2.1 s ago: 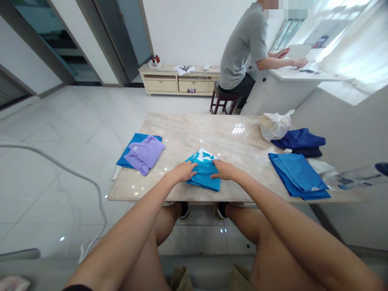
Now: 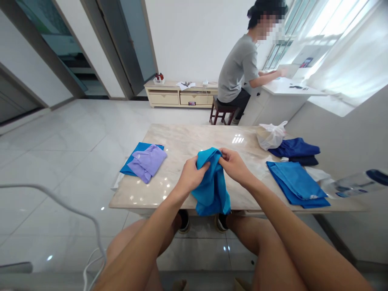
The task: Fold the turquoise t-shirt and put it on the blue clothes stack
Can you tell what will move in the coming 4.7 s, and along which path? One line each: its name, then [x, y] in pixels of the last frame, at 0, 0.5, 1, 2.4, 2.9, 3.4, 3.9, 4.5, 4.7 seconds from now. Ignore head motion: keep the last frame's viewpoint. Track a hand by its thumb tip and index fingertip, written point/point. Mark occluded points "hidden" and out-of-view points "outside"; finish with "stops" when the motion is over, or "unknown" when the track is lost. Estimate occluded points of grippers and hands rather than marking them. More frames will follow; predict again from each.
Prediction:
turquoise t-shirt: [212, 183] [199, 182] [208, 167] [205, 178] [209, 172] [201, 179] [217, 181] [228, 184] [227, 184]
left hand: [210, 162]/[208, 163] [177, 140]/[177, 149] [169, 157]/[173, 156] [182, 152]/[183, 152] [176, 149]/[178, 147] [169, 162]/[174, 159] [198, 180]/[196, 179] [208, 189]/[208, 188] [208, 186]/[209, 187]
right hand: [212, 156]/[212, 158] [219, 159]/[226, 167] [252, 139]/[254, 144] [228, 155]/[230, 152] [232, 149]/[227, 144] [224, 159]/[218, 158] [242, 161]/[238, 163] [249, 165]/[245, 167] [247, 164]/[243, 166]

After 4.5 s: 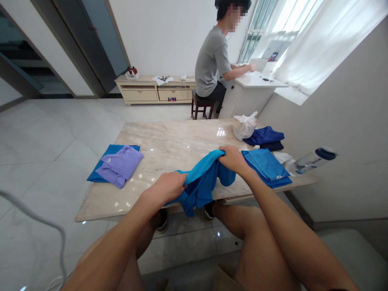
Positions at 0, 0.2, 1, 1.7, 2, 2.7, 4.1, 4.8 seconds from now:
turquoise t-shirt: [201, 178] [200, 178] [192, 183] [183, 136] [184, 148] [183, 168] [186, 175] [186, 173]
left hand: [183, 185]/[184, 184] [182, 183]/[184, 183] [162, 179]/[161, 180] [131, 135]/[130, 121] [146, 155]/[148, 150] [156, 179]/[152, 182] [165, 169]/[167, 158] [173, 187]/[172, 185]
right hand: [222, 157]/[218, 159] [220, 156]/[216, 158] [210, 170]/[211, 168] [230, 130]/[225, 116] [222, 149]/[215, 143] [209, 170]/[213, 174] [206, 163]/[204, 153] unknown

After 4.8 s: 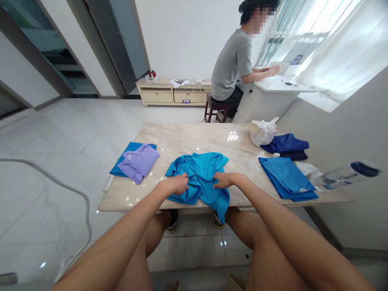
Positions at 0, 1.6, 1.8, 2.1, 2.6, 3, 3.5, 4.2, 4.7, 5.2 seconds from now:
turquoise t-shirt: [201, 175] [194, 188] [194, 187] [193, 187] [202, 179] [203, 183] [203, 186] [201, 186] [198, 186] [208, 185]
left hand: [188, 188]/[186, 186] [173, 174]/[169, 164] [174, 185]/[164, 187] [167, 201]/[167, 190] [166, 152]/[167, 148] [184, 190]/[188, 177] unknown

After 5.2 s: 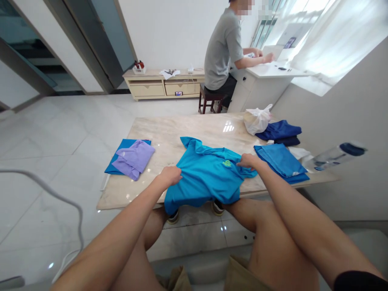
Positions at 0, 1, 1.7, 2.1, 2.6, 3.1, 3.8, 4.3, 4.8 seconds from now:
turquoise t-shirt: [205, 175] [210, 176] [208, 184] [206, 186] [199, 182] [198, 205] outside hidden outside
left hand: [181, 177]/[177, 176] [204, 175]/[205, 174] [189, 167]/[185, 157] [183, 174]/[180, 173] [175, 170]/[173, 170] [138, 197]/[135, 192] outside/[85, 270] unknown
right hand: [236, 166]/[240, 166] [218, 168]/[215, 163] [221, 168]/[221, 163] [219, 168]/[218, 165] [212, 151]/[211, 147] [238, 175]/[239, 171] [361, 267]/[326, 239] unknown

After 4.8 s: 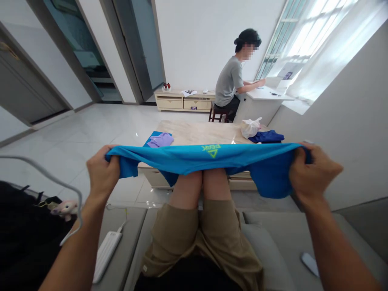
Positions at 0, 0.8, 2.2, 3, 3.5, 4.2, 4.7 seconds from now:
turquoise t-shirt: [203, 158] [202, 149] [201, 147] [202, 150] [201, 149] [201, 149] [201, 146]
left hand: [117, 153]/[123, 150] [184, 143]/[182, 137] [189, 145]/[187, 140] [171, 173]/[180, 166] [174, 169]/[180, 164] [187, 158]/[186, 154] [190, 146]/[189, 142]
right hand: [297, 147]/[291, 144] [219, 137]/[221, 132] [210, 144]/[213, 140] [231, 175]/[223, 165] [226, 174]/[222, 162] [216, 159]/[216, 156] [211, 147]/[213, 143]

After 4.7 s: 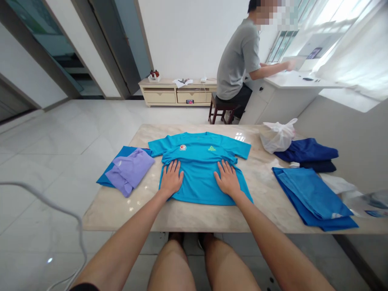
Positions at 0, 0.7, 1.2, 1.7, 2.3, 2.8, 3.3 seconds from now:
turquoise t-shirt: [199, 169] [203, 180] [206, 189] [204, 185] [204, 183] [204, 191] [211, 206]
left hand: [182, 170]/[181, 161] [181, 197]/[178, 183] [183, 199]/[184, 186] [186, 179]/[186, 168] [187, 175]/[187, 165] unknown
right hand: [216, 171]/[218, 161] [224, 195]/[224, 182] [228, 197]/[228, 184] [221, 179]/[222, 168] [219, 174]/[221, 164] [230, 201]/[228, 191] [242, 189]/[241, 183]

